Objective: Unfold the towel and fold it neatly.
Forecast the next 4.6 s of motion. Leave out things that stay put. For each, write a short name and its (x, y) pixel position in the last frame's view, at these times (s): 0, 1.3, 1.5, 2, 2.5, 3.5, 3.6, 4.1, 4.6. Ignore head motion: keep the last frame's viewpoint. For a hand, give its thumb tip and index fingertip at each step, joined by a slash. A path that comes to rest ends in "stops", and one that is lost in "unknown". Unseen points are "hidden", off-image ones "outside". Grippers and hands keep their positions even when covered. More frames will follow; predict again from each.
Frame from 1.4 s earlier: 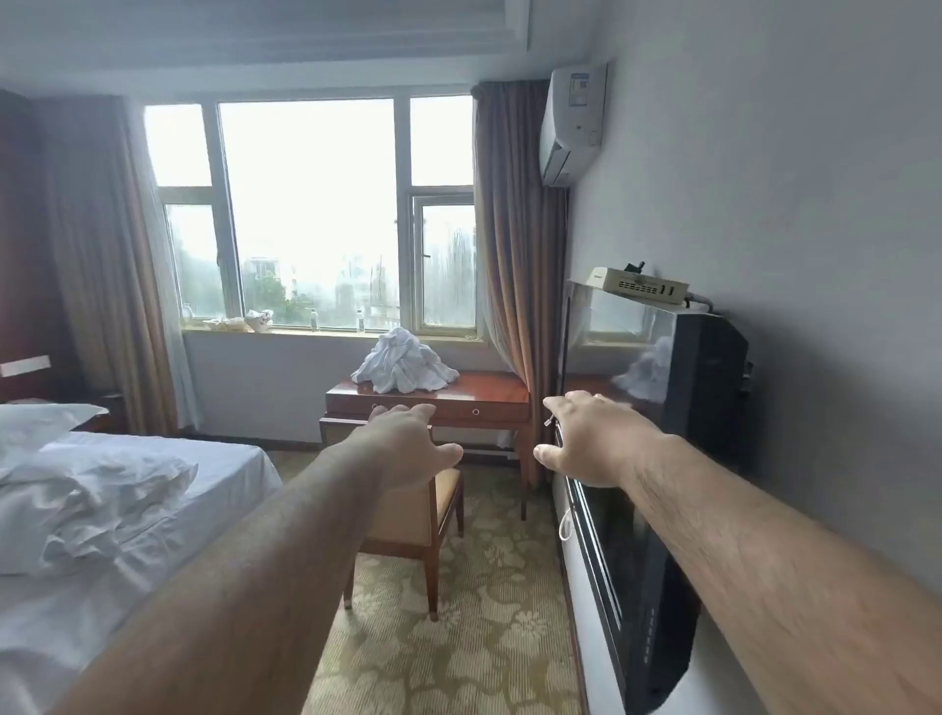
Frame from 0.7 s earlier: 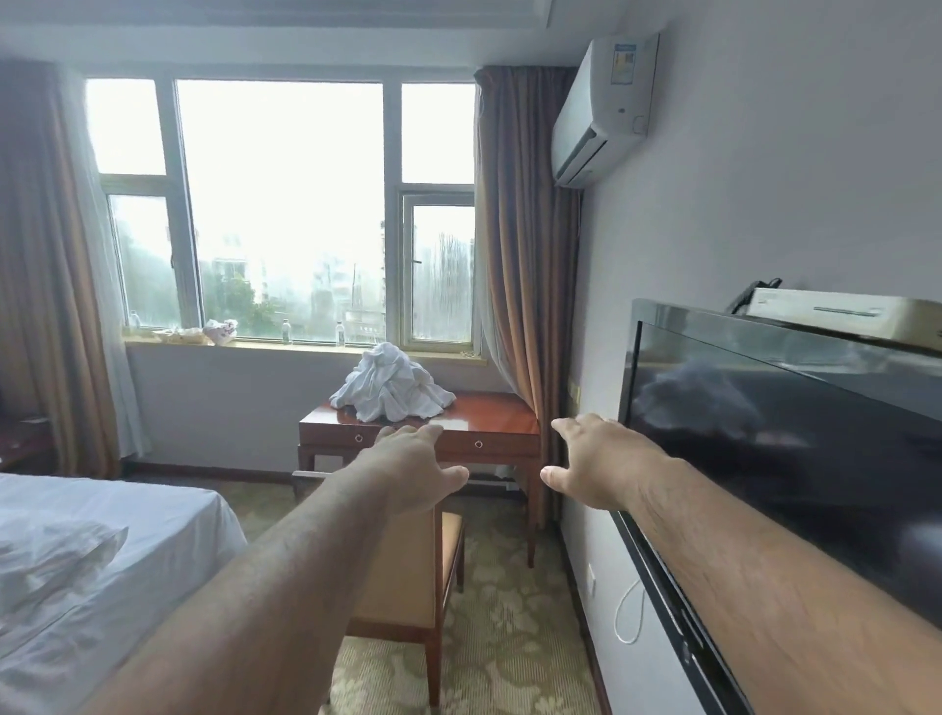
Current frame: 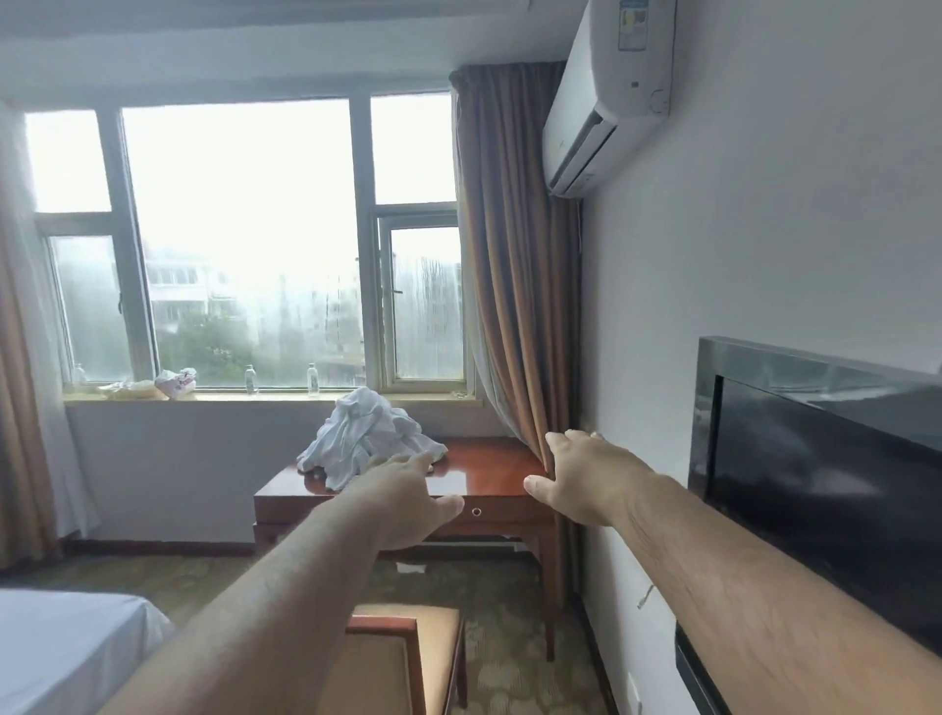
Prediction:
left hand: (459, 494)/(432, 441) (455, 384)/(443, 360) (466, 371)/(456, 351) (474, 373)/(465, 356) (449, 383)/(440, 371) (409, 410)/(394, 405) (404, 412)/(388, 407) (367, 404)/(344, 400) (362, 409)/(345, 412)
right hand: (524, 474)/(550, 427) (485, 382)/(496, 366) (491, 368)/(499, 354) (501, 375)/(506, 364) (479, 375)/(485, 367) (431, 404)/(434, 407) (425, 406)/(430, 411) (387, 397)/(401, 409) (379, 407)/(385, 417)

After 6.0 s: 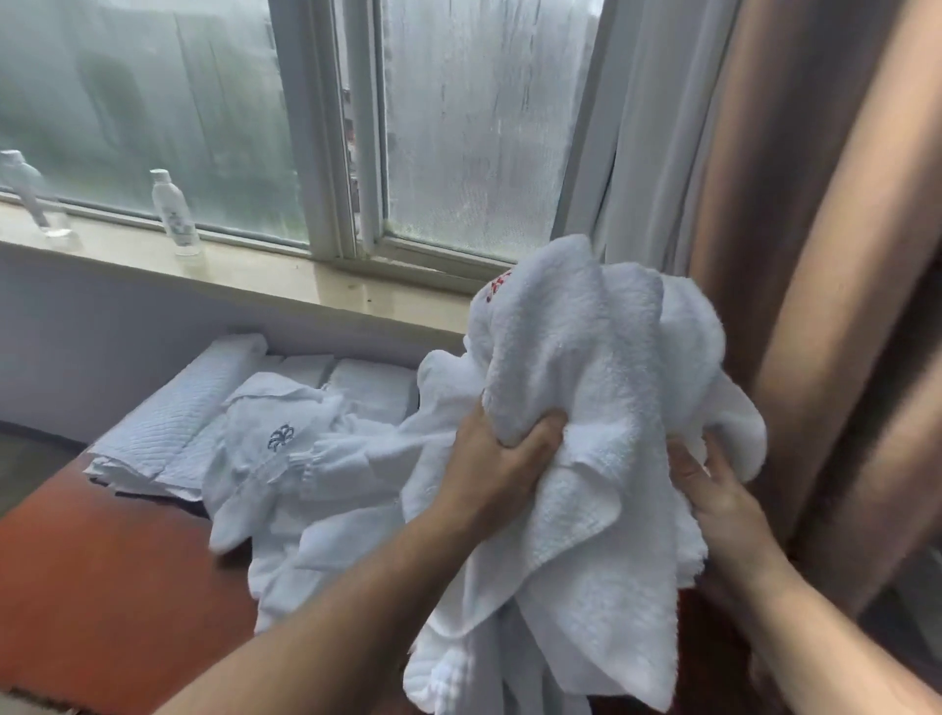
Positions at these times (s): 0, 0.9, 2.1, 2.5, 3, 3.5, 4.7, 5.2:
bundle of crumpled white towels: (589, 457) (537, 456) (611, 444) stops
white towel with blue emblem: (316, 486) (316, 486) (301, 495) (298, 475) (328, 464) (558, 414) (518, 430) (517, 430)
left hand: (557, 413)/(544, 392) (517, 487)/(500, 432) (317, 461)/(262, 422) (271, 448)/(256, 432) (292, 438)/(306, 415) (547, 378)/(535, 334) (497, 465)/(497, 463) (532, 396)/(524, 381)
right hand: (667, 436)/(654, 408) (554, 476)/(571, 485) (325, 458)/(370, 479) (314, 477)/(313, 478) (380, 389)/(345, 419) (633, 339)/(594, 346) (552, 414)/(577, 402) (525, 404)/(554, 383)

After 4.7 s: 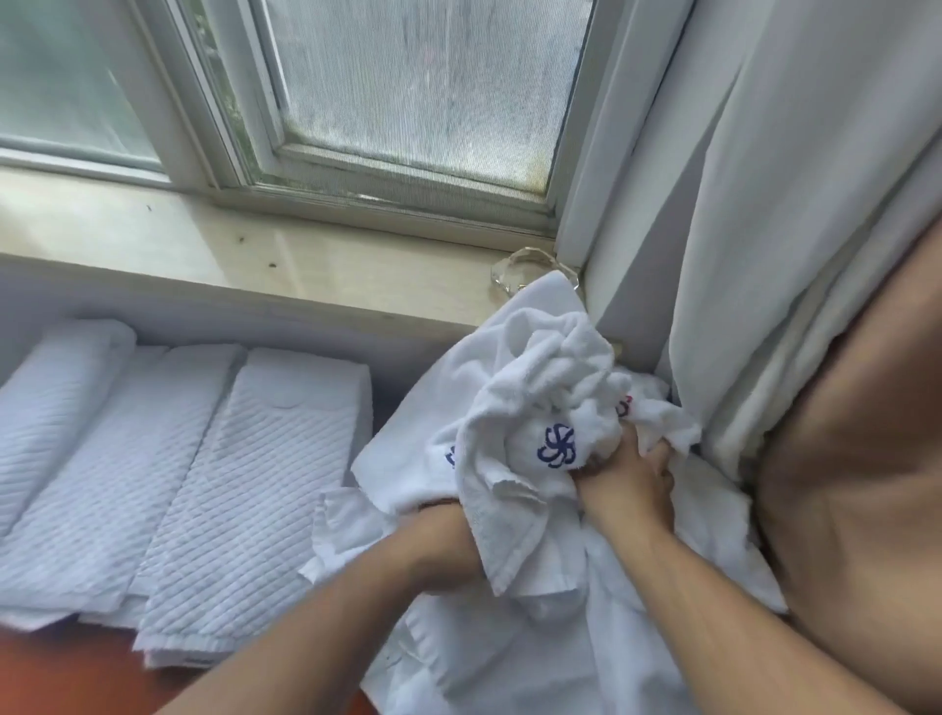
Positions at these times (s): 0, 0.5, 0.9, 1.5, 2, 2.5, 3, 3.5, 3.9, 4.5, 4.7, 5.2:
white towel with blue emblem: (523, 464) (526, 490) (503, 507) (509, 547) (533, 593) (533, 593) (534, 559) (532, 580) (521, 687) outside outside (499, 635)
left hand: (498, 555)/(497, 536) (549, 440)/(529, 395) (477, 502)/(485, 473) (445, 596)/(446, 560) (426, 675)/(383, 547) (461, 678)/(419, 556) (494, 584)/(488, 525) (470, 591)/(469, 539) (397, 686)/(405, 627) outside outside (445, 669)/(451, 575)
right hand: (574, 446)/(609, 419) (549, 494)/(587, 421) (511, 451)/(564, 431) (537, 491)/(582, 437) (563, 625)/(593, 563) (596, 648)/(603, 616) (527, 575)/(535, 583) (523, 597)/(530, 587) outside/(502, 673) outside outside (534, 597)/(576, 581)

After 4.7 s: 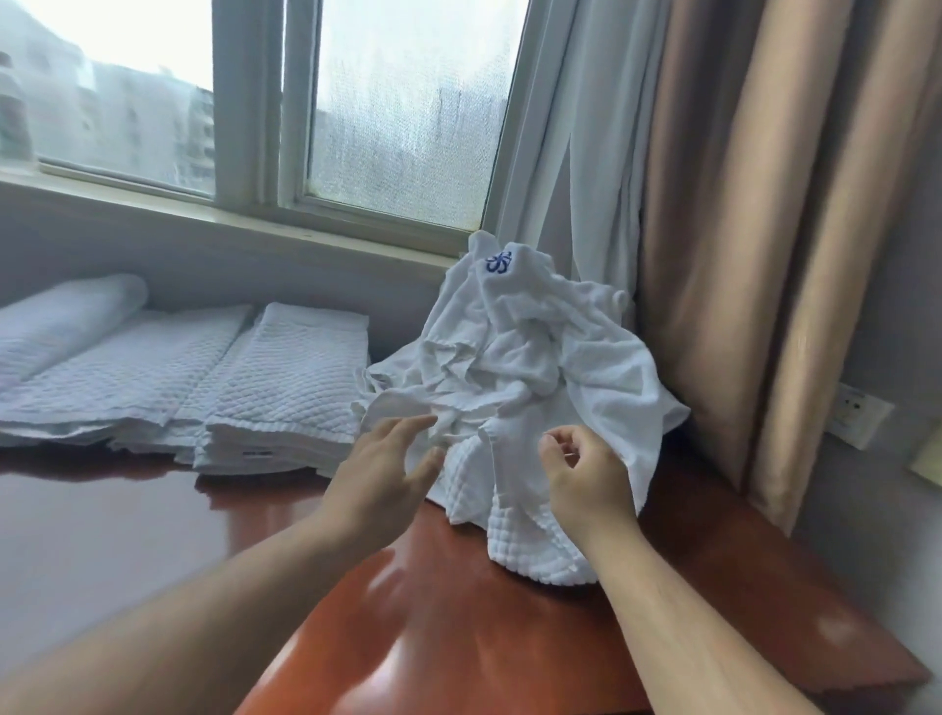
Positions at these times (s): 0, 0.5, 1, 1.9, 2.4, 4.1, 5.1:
white towel with blue emblem: (552, 354) (529, 351) (519, 344) (463, 414) (372, 530) (263, 596) (162, 629)
left hand: (442, 443)/(436, 410) (493, 402)/(485, 349) (486, 407)/(460, 340) (337, 411)/(340, 405) (142, 483)/(195, 499) (203, 547)/(190, 527) (192, 554)/(160, 526)
right hand: (544, 435)/(537, 440) (542, 345)/(564, 330) (554, 337)/(565, 334) (432, 440)/(484, 347) (318, 557)/(344, 534) (275, 598)/(281, 567) (338, 526)/(378, 449)

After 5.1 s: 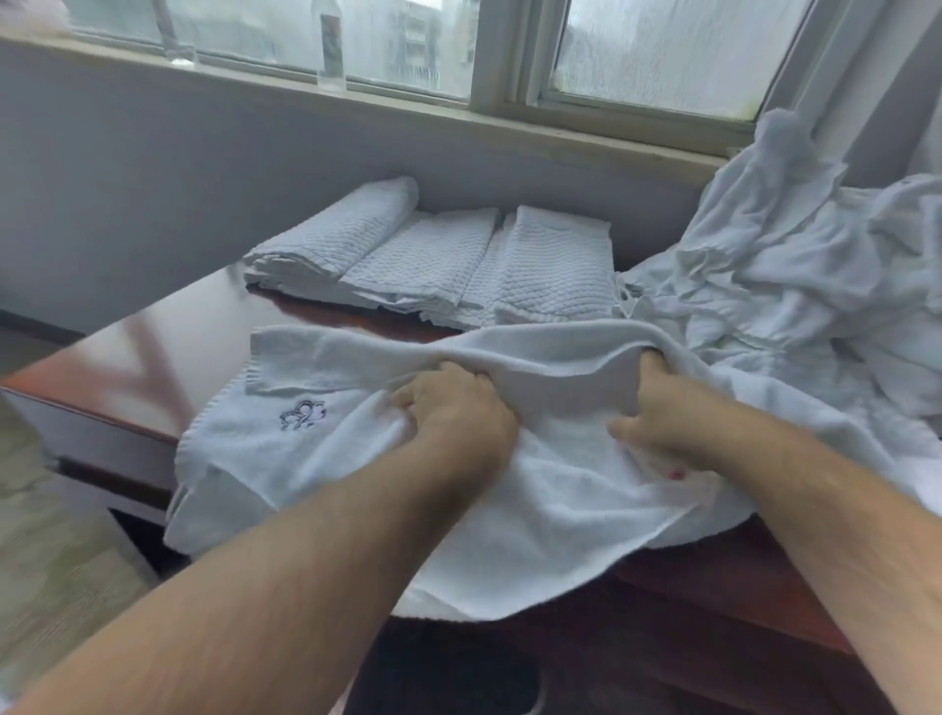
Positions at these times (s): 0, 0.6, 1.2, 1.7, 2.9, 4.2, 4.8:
white towel with blue emblem: (493, 457) (547, 476) (574, 469) (585, 473) (614, 499) (565, 492) (618, 503)
left hand: (496, 410)/(465, 384) (595, 397)/(606, 382) (642, 411)/(608, 401) (671, 466)/(672, 389) (790, 694)/(849, 580) (467, 378)/(471, 326) (751, 436)/(753, 401)
right hand: (619, 416)/(656, 353) (809, 504)/(783, 462) (693, 425)/(735, 388) (845, 504)/(861, 520) (870, 442)/(866, 440) (579, 439)/(576, 415) outside/(928, 506)

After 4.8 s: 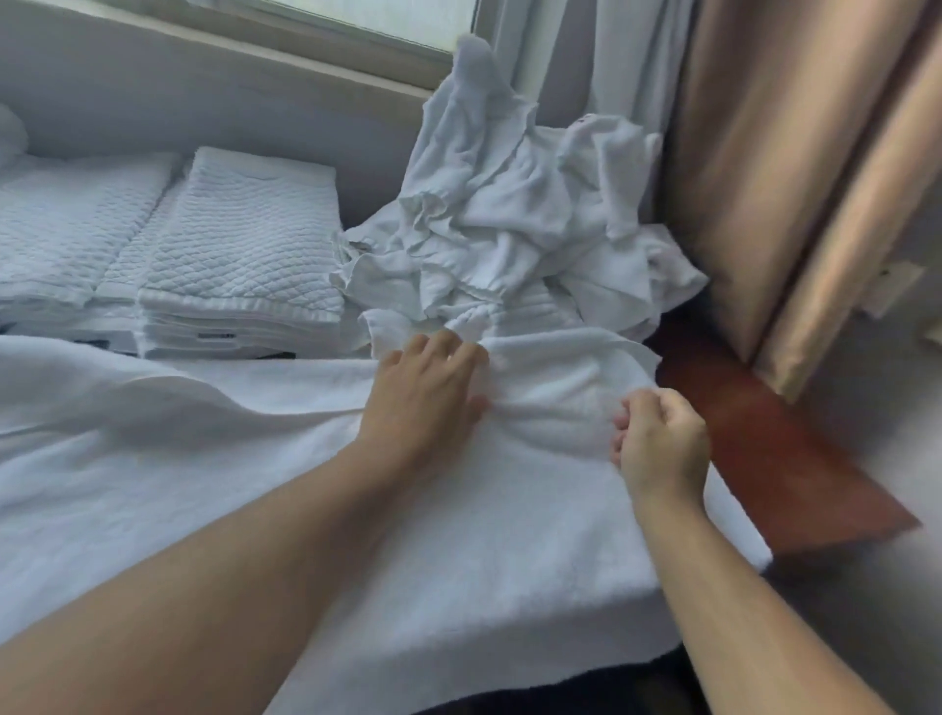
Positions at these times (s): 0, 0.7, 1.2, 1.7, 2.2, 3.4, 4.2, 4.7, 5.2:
white towel with blue emblem: (368, 509) (409, 508) (428, 509) (421, 519) (435, 521) (444, 517) (453, 517) (412, 528) (360, 545)
left hand: (485, 394)/(483, 356) (500, 430)/(506, 376) (496, 412)/(512, 385) (534, 462)/(519, 431) (543, 442)/(531, 408) (554, 440)/(536, 433) (549, 501)/(584, 496) (508, 487)/(517, 394) (25, 459)/outside
right hand: (638, 400)/(621, 419) (616, 342)/(611, 353) (683, 417)/(683, 401) (676, 374)/(659, 399) (747, 412)/(734, 428) (729, 374)/(712, 407) (753, 466)/(733, 448) (672, 423)/(671, 424) (150, 547)/(157, 504)

